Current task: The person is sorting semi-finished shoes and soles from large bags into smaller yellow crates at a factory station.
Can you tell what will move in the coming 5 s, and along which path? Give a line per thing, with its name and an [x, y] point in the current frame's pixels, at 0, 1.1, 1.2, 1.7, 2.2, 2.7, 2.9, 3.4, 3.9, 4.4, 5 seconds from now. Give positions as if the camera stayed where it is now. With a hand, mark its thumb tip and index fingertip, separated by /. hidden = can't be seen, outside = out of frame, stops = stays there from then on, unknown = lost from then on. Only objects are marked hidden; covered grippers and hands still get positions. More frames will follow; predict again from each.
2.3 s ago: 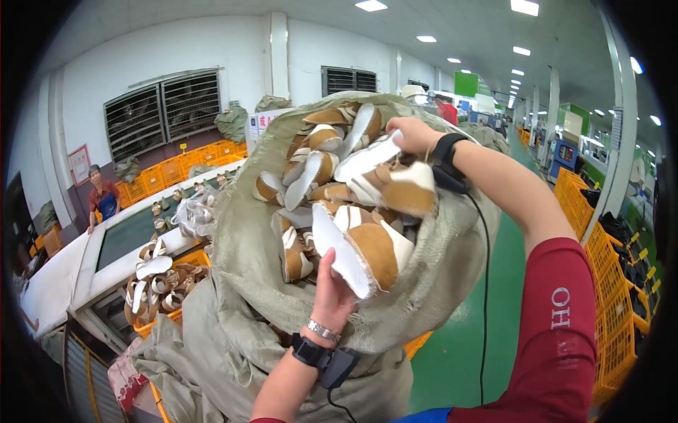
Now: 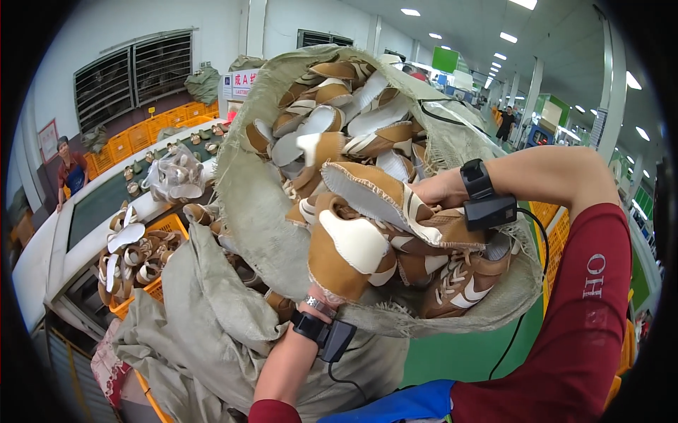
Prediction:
bunch of brown and white shoes: [387, 233] [150, 351] [110, 398] hidden hidden hidden hidden [32, 285] [62, 222] [124, 235] hidden
right hand: [385, 201]/[377, 217] [110, 328]/[97, 232] unknown

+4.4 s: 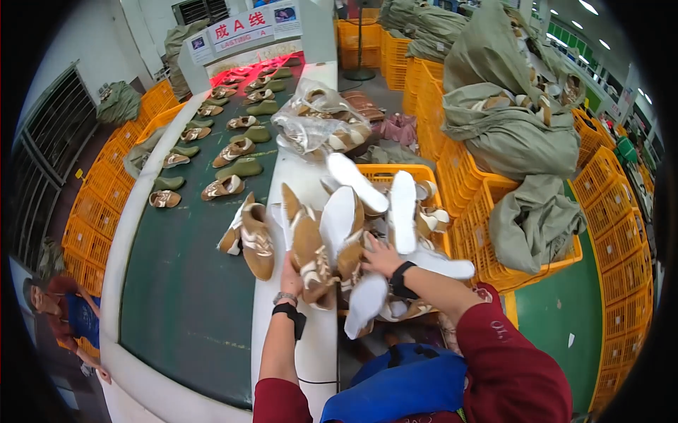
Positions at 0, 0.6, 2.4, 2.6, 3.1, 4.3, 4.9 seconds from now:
brown shoe with white sole: hidden hidden [262, 216] [332, 230] [340, 225] stops
left hand: [312, 269]/[295, 249] [248, 271]/[236, 257] [262, 258]/[244, 245] [327, 278]/[312, 253] [416, 367]/[412, 357] [357, 347]/[349, 343] [380, 366]/[366, 358]
right hand: [369, 263]/[361, 245] [412, 292]/[407, 280] [410, 235]/[403, 212] [412, 277]/[407, 253] [503, 351]/[506, 345] [520, 337]/[522, 333] [504, 344]/[516, 331]

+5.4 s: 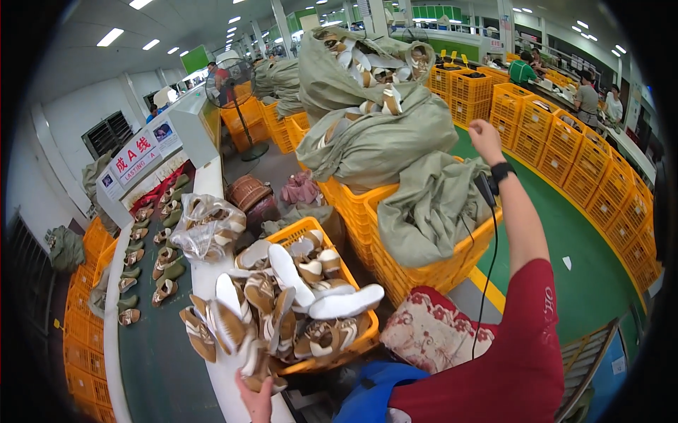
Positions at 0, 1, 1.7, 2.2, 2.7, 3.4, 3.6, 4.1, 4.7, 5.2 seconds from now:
brown and white laced shoe: [392, 100] [394, 104] [394, 104] [370, 105] [195, 360] outside outside outside outside outside
brown and white laced shoe: [254, 363] [262, 318] [262, 318] [262, 318] hidden hidden hidden hidden hidden hidden
left hand: [269, 381]/[239, 370] [264, 351]/[237, 344] [236, 392]/[218, 388] [218, 353]/[200, 341] [223, 384]/[182, 372] outside outside outside outside outside
right hand: [471, 129]/[471, 128] [407, 105]/[404, 100] [393, 113]/[402, 114] [392, 141]/[383, 135] [249, 356]/[240, 367] outside outside outside outside [210, 333]/[201, 320]

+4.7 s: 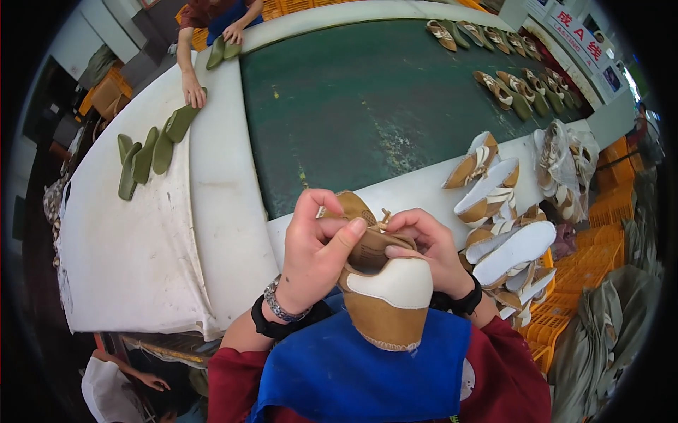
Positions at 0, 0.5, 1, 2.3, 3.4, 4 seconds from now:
brown and white laced shoe: [379, 273] [341, 219] [354, 222] [354, 222] [330, 236] [350, 258]
brown shoe with white sole: [514, 253] [514, 253] [505, 243] [452, 228] [392, 228] [395, 245]
brown and white laced shoe: hidden hidden hidden [504, 243] [426, 212] [426, 212]
left hand: [359, 224]/[338, 210] [326, 226]/[336, 218] [395, 253]/[410, 220] [428, 224]/[450, 210] [327, 264]/[313, 258] [341, 231]/[337, 218]
right hand: [387, 252]/[386, 227] [503, 221]/[518, 209] [518, 232]/[528, 236] [512, 270]/[526, 255] [393, 243]/[406, 234] [486, 207]/[498, 206]

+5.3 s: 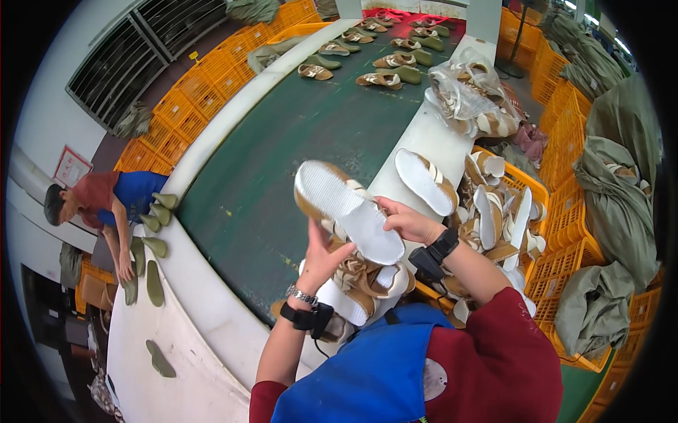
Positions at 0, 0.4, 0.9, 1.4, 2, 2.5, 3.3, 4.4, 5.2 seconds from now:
brown shoe with white stripes: [347, 211] [327, 218] hidden hidden hidden hidden hidden hidden hidden
brown shoe with white sole: [518, 220] [518, 220] [518, 220] [519, 221] [517, 214] [412, 247] [312, 303] [307, 314] [307, 314]
brown and white laced shoe: hidden hidden hidden hidden hidden hidden [374, 209] [362, 248] [362, 248]
brown shoe with white sole: hidden hidden hidden hidden hidden hidden hidden [478, 272] [254, 283]
left hand: [353, 244]/[316, 208] [335, 247]/[315, 224] [321, 270]/[305, 242] [325, 299]/[318, 282] [440, 302]/[448, 285] [409, 250]/[413, 230] [294, 299]/[306, 289] [432, 317]/[458, 274] [257, 315]/[274, 294]
right hand: [386, 226]/[364, 200] [379, 229]/[372, 181] [405, 223]/[400, 191] [527, 236]/[533, 227] [521, 240]/[535, 236] [498, 303]/[500, 296] [420, 272]/[419, 263] [534, 254]/[515, 267] [523, 316]/[524, 297]

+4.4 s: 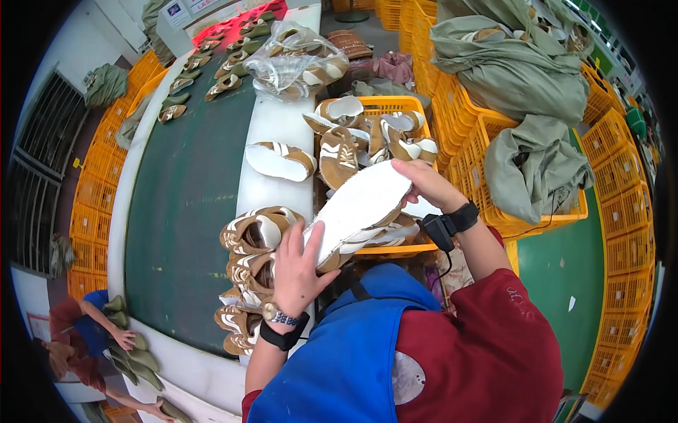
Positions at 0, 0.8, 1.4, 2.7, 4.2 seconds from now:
brown shoe with white sole: [355, 209] [195, 329] [269, 365] [256, 322] [256, 322]
brown shoe with white sole: hidden [427, 190] [207, 244] [238, 253] [238, 253]
brown and white laced shoe: [338, 157] [338, 157] [338, 157] [338, 157] [297, 185]
brown shoe with white stripes: hidden hidden hidden [378, 139] [409, 162]
left hand: [332, 275]/[318, 225] [204, 352]/[210, 329] [283, 380]/[272, 375] [368, 215]/[362, 197] [362, 188]/[337, 153]
right hand: [396, 160]/[388, 183] [444, 220]/[436, 202] [240, 246]/[229, 230] [392, 177]/[394, 168] [418, 197]/[423, 184]

